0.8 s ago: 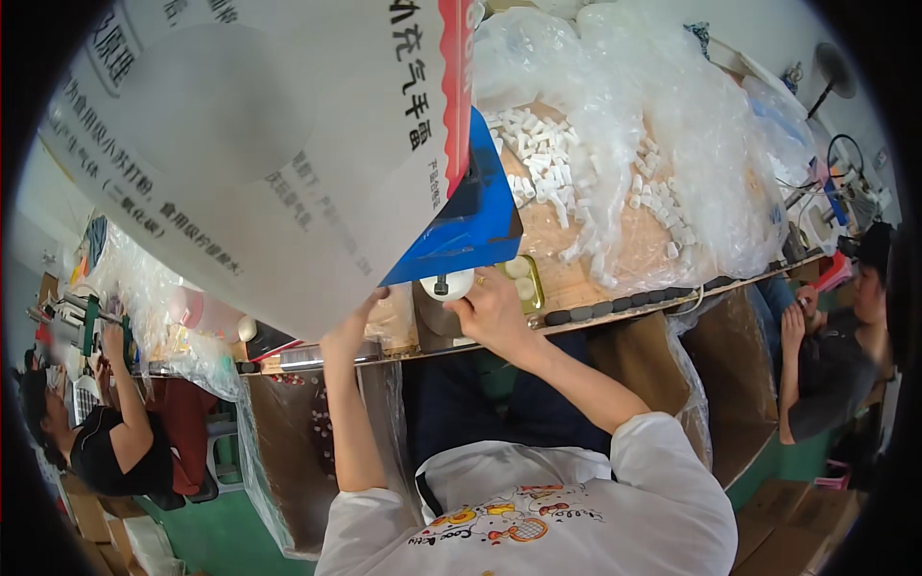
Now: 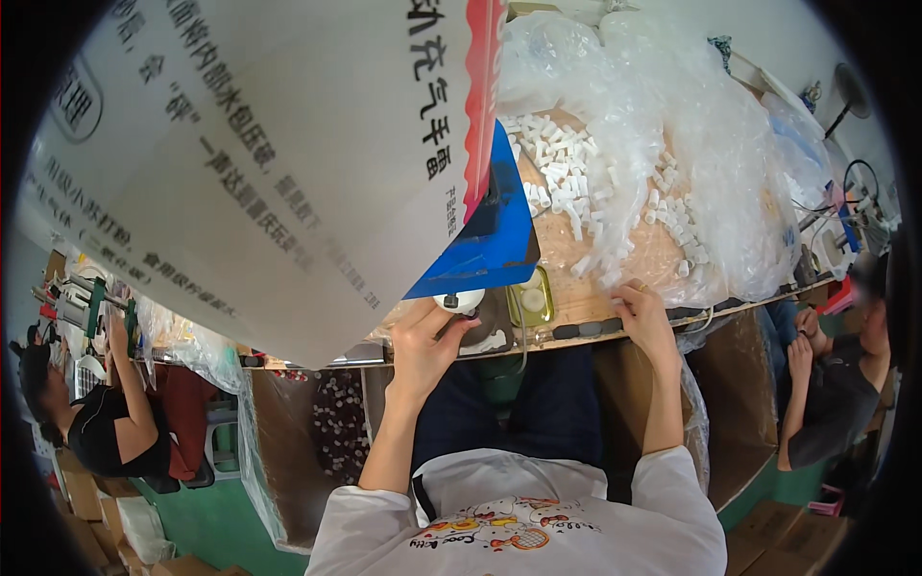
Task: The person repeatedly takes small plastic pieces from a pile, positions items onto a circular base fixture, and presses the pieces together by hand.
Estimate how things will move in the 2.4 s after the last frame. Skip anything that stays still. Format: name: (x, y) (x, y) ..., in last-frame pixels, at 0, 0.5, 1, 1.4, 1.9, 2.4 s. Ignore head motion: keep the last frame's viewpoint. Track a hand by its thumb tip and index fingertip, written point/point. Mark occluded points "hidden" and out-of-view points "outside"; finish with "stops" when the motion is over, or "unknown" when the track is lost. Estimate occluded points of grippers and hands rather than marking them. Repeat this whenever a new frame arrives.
small white plastic piece: (617, 300) (536, 288) hidden hidden hidden hidden
left hand: (472, 319)/(467, 303) (466, 315)/(456, 300) (459, 314)/(455, 302) (453, 327)/(431, 295) (469, 313)/(462, 296) (293, 291)/(277, 273)
right hand: (617, 302)/(614, 295) (529, 294)/(530, 288) (472, 310)/(467, 299) (553, 250)/(556, 233) (559, 230)/(567, 223) (576, 222)/(581, 219)

